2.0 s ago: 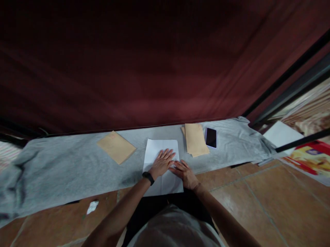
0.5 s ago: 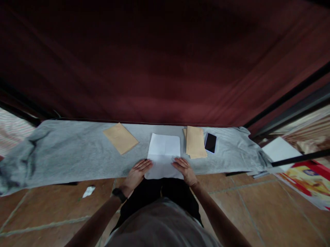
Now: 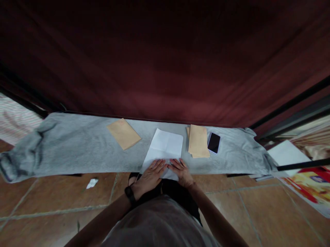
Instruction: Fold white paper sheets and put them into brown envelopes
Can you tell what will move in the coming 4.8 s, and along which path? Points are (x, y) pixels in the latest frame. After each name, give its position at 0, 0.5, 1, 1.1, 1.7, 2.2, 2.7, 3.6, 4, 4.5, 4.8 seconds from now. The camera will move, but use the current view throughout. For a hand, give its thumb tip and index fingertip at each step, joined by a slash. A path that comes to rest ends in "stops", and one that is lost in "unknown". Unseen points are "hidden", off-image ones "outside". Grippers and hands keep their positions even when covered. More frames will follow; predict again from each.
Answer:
left hand: (158, 178)/(167, 167) (143, 171)/(155, 164) (159, 181)/(164, 167) (167, 177)/(170, 165) (147, 173)/(151, 162) (147, 155)/(147, 156) (149, 147)/(149, 148) (150, 147)/(150, 148) (168, 149)/(169, 142) (159, 147)/(157, 139) (159, 148)/(158, 140)
right hand: (178, 177)/(168, 166) (181, 174)/(170, 166) (181, 177)/(173, 167) (180, 178)/(171, 168) (179, 172)/(173, 167) (180, 160)/(177, 159) (179, 155)/(179, 156) (163, 152)/(164, 144) (165, 154)/(165, 146) (174, 151)/(177, 144) (162, 148)/(164, 141)

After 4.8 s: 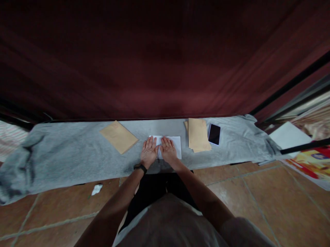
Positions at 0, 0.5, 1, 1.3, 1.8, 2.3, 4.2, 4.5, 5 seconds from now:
left hand: (158, 147)/(156, 139) (157, 147)/(153, 139) (167, 151)/(165, 142) (155, 151)/(152, 142) (153, 152)/(150, 143) (154, 152)/(150, 143) (149, 156)/(148, 157) (150, 157)/(149, 157) (159, 156)/(156, 150)
right hand: (162, 147)/(162, 139) (171, 147)/(175, 139) (172, 148)/(175, 140) (172, 148)/(175, 140) (161, 154)/(163, 145) (172, 155)/(174, 146) (174, 157)/(174, 148) (165, 165)/(160, 155) (174, 150)/(171, 147)

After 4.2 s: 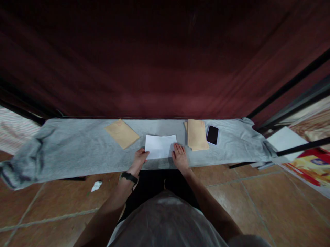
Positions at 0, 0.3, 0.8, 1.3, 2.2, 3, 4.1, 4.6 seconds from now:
left hand: (150, 151)/(149, 153) (151, 152)/(150, 152) (159, 151)/(156, 146) (149, 149)/(148, 138) (158, 149)/(159, 141) (162, 142)/(163, 135) (161, 161)/(164, 155) (154, 152)/(151, 143)
right hand: (173, 153)/(173, 145) (164, 159)/(160, 150) (173, 146)/(171, 143) (170, 149)/(168, 144) (166, 150)/(166, 142) (169, 149)/(171, 141) (158, 148)/(156, 142) (170, 143)/(172, 136)

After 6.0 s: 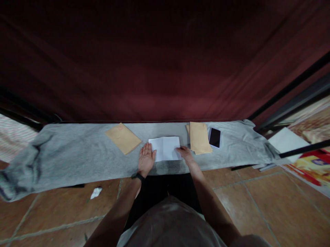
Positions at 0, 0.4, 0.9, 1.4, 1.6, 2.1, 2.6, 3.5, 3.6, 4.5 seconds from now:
white paper sheet: (164, 148) (165, 133) (165, 157) (165, 153) stops
left hand: (155, 152)/(151, 144) (144, 151)/(145, 145) (163, 175)/(164, 163) (154, 163)/(156, 163) (153, 159)/(154, 160) (153, 154)/(153, 156) (154, 154)/(153, 155) (165, 153)/(161, 145) (162, 153)/(158, 145) (161, 155)/(157, 145)
right hand: (177, 149)/(178, 152) (176, 140)/(174, 138) (171, 173)/(168, 173) (175, 161)/(175, 156) (176, 157)/(175, 153) (175, 154)/(176, 148) (174, 153)/(174, 146) (169, 155)/(170, 146) stops

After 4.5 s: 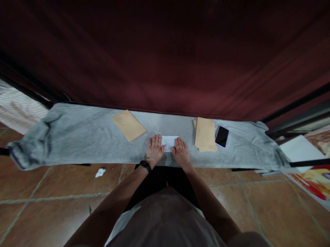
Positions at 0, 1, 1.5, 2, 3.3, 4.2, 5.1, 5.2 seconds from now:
left hand: (164, 146)/(161, 137) (169, 147)/(168, 138) unknown
right hand: (173, 148)/(176, 140) (175, 148)/(177, 140) (175, 148)/(177, 140) (173, 150)/(173, 143) (171, 152)/(170, 143) (166, 145)/(165, 138) (169, 146)/(172, 137) (169, 146)/(172, 137)

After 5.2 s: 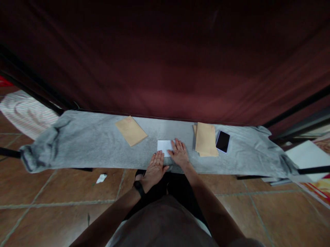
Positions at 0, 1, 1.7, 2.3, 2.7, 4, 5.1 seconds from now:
brown envelope: (131, 130) (131, 130) (131, 130) (130, 129) (142, 141) (152, 165) (153, 164)
left hand: (167, 166)/(164, 155) (168, 157)/(169, 148) (148, 150)/(148, 142) (134, 145)/(138, 140) (151, 158)/(153, 155) (156, 175)/(164, 158) (153, 171)/(165, 158)
right hand: (169, 151)/(172, 141) (171, 151)/(173, 142) (176, 153)/(178, 144) (177, 153)/(178, 144) (167, 152)/(165, 147) (166, 168)/(164, 166) unknown

